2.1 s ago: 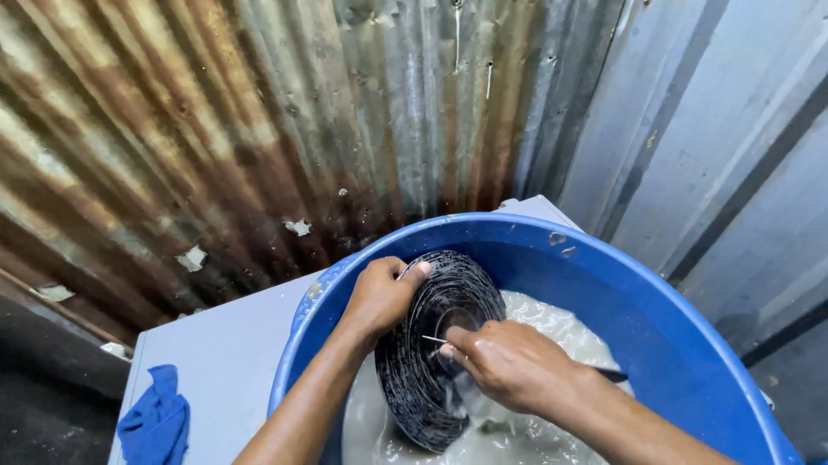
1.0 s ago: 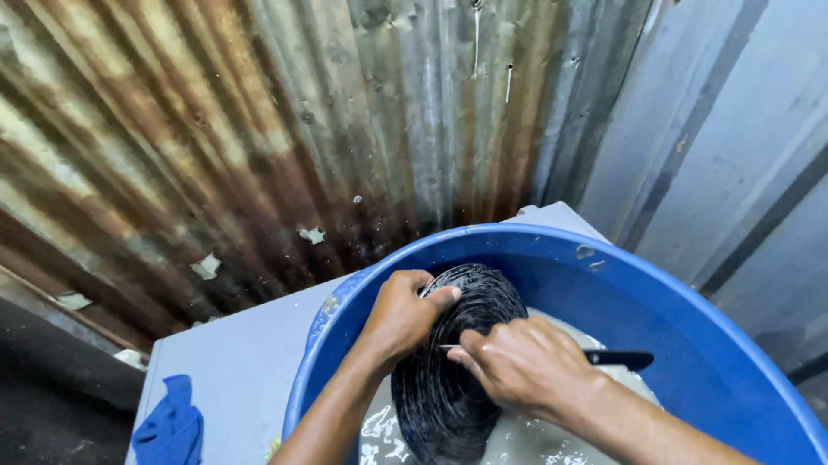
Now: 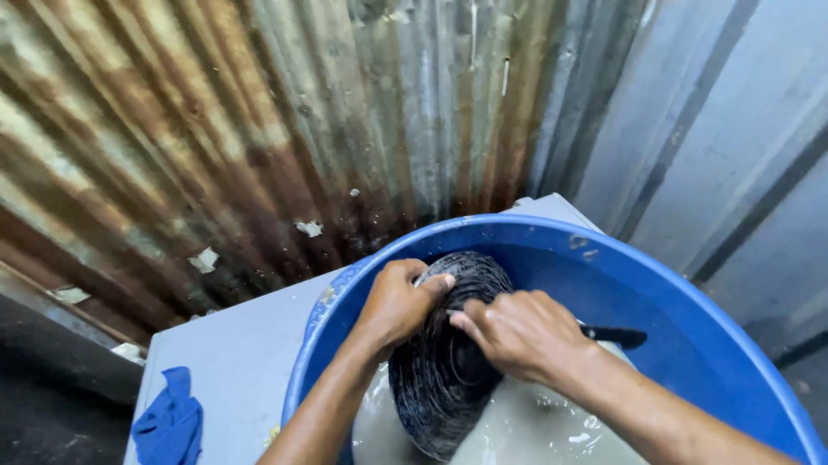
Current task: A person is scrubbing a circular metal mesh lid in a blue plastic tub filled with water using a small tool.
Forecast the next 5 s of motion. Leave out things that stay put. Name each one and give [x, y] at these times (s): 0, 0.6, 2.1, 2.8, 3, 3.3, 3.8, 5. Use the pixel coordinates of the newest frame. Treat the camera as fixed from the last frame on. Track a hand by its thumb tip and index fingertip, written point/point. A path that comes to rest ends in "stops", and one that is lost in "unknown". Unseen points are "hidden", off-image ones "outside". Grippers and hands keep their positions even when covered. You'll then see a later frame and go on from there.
round black metal lid: [446, 355] [447, 353] [449, 342] [448, 339] [448, 339] [448, 341] [448, 340] [460, 374]
black-handled knife: [598, 335] [601, 342] hidden hidden hidden hidden hidden [606, 437]
left hand: [450, 277]/[428, 297] [451, 270]/[422, 293] [454, 275]/[435, 286] [454, 274]/[436, 283] [440, 255]/[430, 289] [434, 248]/[433, 289] [431, 249]/[434, 289] [462, 318]/[430, 313]
right hand: [452, 321]/[484, 323] [456, 316]/[483, 328] [487, 288]/[497, 324] [481, 287]/[495, 325] [494, 280]/[499, 306] [476, 289]/[480, 317] [464, 290]/[473, 316] [541, 381]/[529, 392]

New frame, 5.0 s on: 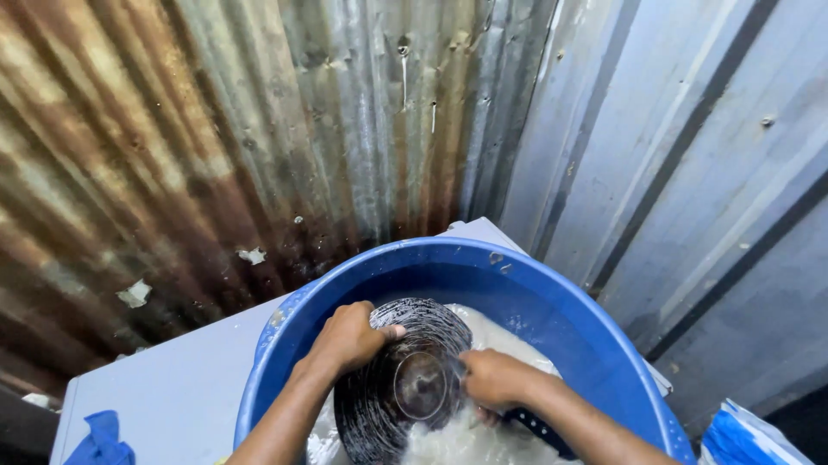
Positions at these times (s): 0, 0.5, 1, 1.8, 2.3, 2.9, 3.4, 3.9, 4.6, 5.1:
round black metal lid: [404, 380] [386, 357] [374, 342] [385, 356] [391, 355] [398, 343] [395, 332] [383, 340] stops
small blue-purple scouring pad: hidden hidden hidden [459, 351] [411, 283] [416, 277] [432, 313] [422, 289] [431, 308] [408, 299]
left hand: [404, 328]/[375, 327] [382, 303]/[356, 314] [364, 288]/[337, 305] [386, 330]/[388, 300] [382, 347]/[393, 312] [384, 343]/[386, 323] [376, 335]/[380, 313] [368, 277]/[369, 315] [365, 276]/[358, 314] [374, 284]/[376, 305]
right hand: [474, 379]/[465, 391] [640, 285]/[630, 285] [595, 337]/[590, 348] [457, 347]/[456, 341] [407, 291]/[401, 290] [407, 283]/[399, 275] [429, 307]/[429, 311] [415, 291]/[414, 285] [423, 299]/[424, 291] [407, 294]/[409, 277]

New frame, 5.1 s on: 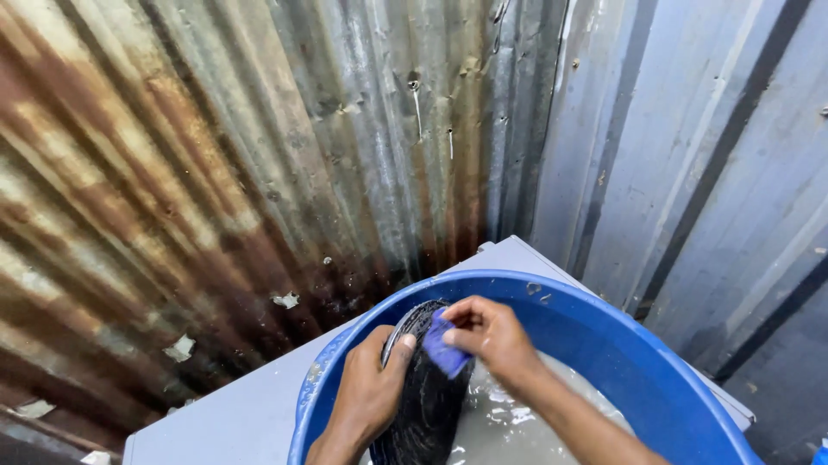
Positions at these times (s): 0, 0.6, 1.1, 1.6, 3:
small blue-purple scouring pad: [445, 344] [460, 299] [442, 297] [434, 316] [416, 439]
left hand: [408, 333]/[412, 353] [429, 381]/[425, 355] [427, 373]/[406, 362] [425, 372]/[406, 356] [397, 325]/[388, 354]
right hand: [443, 338]/[443, 319] [453, 308]/[446, 310] [438, 307]/[426, 307] [431, 324]/[420, 320] outside

